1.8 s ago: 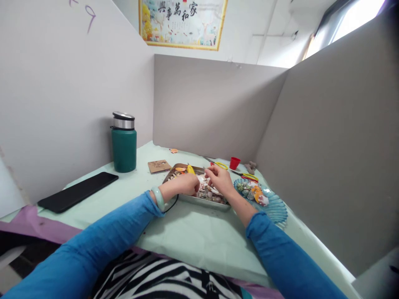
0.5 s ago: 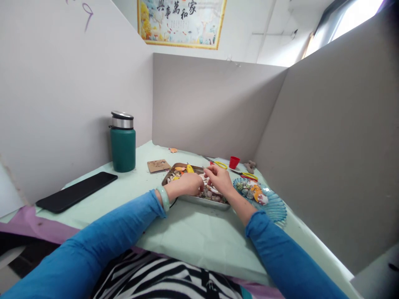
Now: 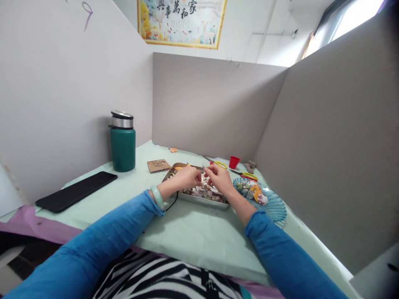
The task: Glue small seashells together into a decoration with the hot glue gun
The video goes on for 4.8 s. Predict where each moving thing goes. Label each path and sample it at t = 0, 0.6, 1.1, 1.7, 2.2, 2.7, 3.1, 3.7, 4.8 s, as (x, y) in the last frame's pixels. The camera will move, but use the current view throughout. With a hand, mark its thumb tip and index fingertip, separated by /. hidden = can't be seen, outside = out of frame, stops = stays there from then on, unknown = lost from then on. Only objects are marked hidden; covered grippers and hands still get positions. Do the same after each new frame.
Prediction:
left hand: (201, 184)/(199, 184) (202, 173)/(200, 174) (202, 169)/(200, 170) (204, 170)/(200, 170) (205, 171)/(203, 167) (203, 172)/(204, 169) (203, 171)/(203, 169) (202, 169)/(201, 167) (207, 174)/(202, 174)

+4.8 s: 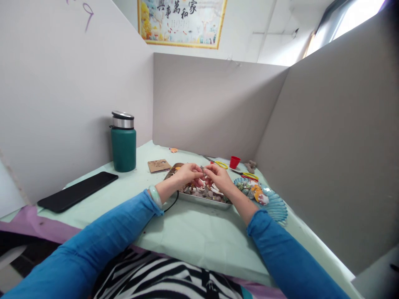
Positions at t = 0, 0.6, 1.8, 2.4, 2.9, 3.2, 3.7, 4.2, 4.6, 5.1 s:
yellow hot glue gun: hidden (191, 175) (196, 156) (197, 159) stops
small glued seashell piece: (203, 169) (206, 166) (212, 165) stops
left hand: (207, 174)/(202, 174) (187, 184)/(187, 172) (200, 168)/(195, 169) (203, 173)/(196, 172) (203, 174)/(197, 172) (203, 175)/(196, 174) stops
right hand: (204, 170)/(204, 171) (206, 168)/(207, 169) (211, 167)/(213, 167) stops

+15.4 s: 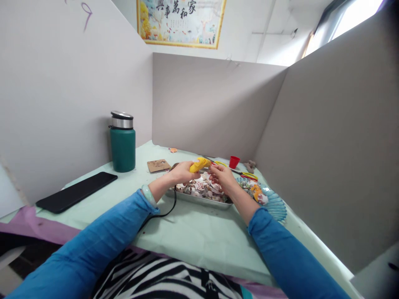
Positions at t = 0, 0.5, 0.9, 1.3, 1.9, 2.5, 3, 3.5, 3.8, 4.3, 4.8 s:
yellow hot glue gun: (199, 164) (199, 162) (199, 162) (200, 163) (199, 162) (198, 162) (189, 170) (189, 175) (191, 182) stops
small glued seashell piece: (212, 165) (211, 165) (212, 165) (213, 165) (212, 165) (212, 165) (211, 164) (209, 163) (206, 165) stops
left hand: (199, 176)/(197, 174) (199, 175)/(198, 173) (200, 175)/(198, 173) (200, 176)/(199, 174) (199, 176)/(197, 173) (198, 175)/(197, 173) (190, 178)/(183, 170) (194, 177)/(188, 171) (206, 171)/(199, 170) (206, 172)/(201, 170) (202, 169)/(197, 168)

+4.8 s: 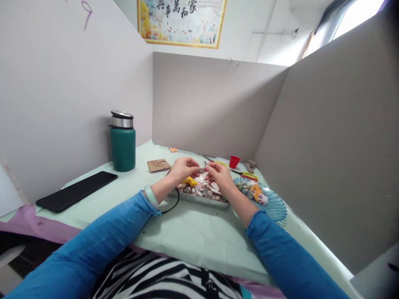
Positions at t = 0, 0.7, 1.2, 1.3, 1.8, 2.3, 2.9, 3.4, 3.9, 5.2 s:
right hand: (206, 167)/(207, 166) (203, 168)/(204, 170) (203, 169)/(203, 171) (203, 169)/(203, 171) (202, 170)/(203, 172) (200, 172)/(201, 173) (201, 171)/(200, 172) (200, 172)/(199, 173) (203, 174)/(202, 172) (203, 176)/(201, 175)

